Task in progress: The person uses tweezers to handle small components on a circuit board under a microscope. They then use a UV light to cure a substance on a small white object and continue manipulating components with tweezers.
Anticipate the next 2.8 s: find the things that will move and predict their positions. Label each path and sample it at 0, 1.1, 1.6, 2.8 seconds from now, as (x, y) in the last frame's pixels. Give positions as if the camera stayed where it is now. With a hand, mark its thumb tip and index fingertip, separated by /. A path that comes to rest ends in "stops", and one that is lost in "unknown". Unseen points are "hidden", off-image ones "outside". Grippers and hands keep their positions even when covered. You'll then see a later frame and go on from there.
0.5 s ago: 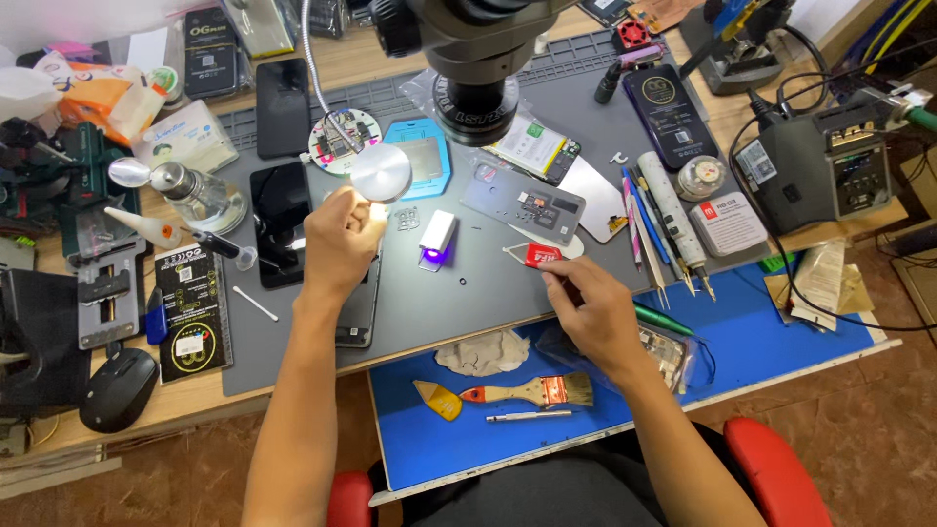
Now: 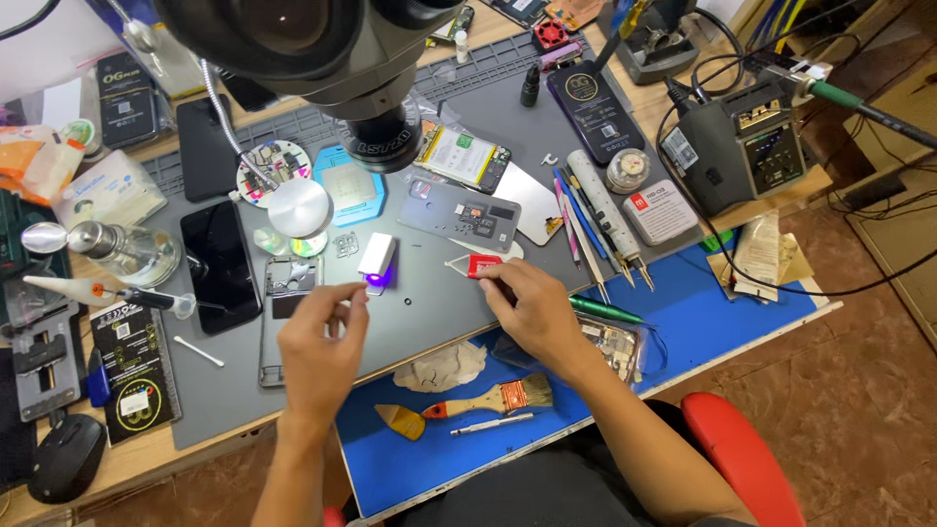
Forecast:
left hand: (359, 295)/(365, 286) (388, 298)/(394, 287) (379, 300)/(384, 288) (411, 310)/(401, 278)
right hand: (484, 281)/(477, 275) (595, 224)/(599, 220) (480, 171)/(483, 146) (472, 197)/(487, 159)

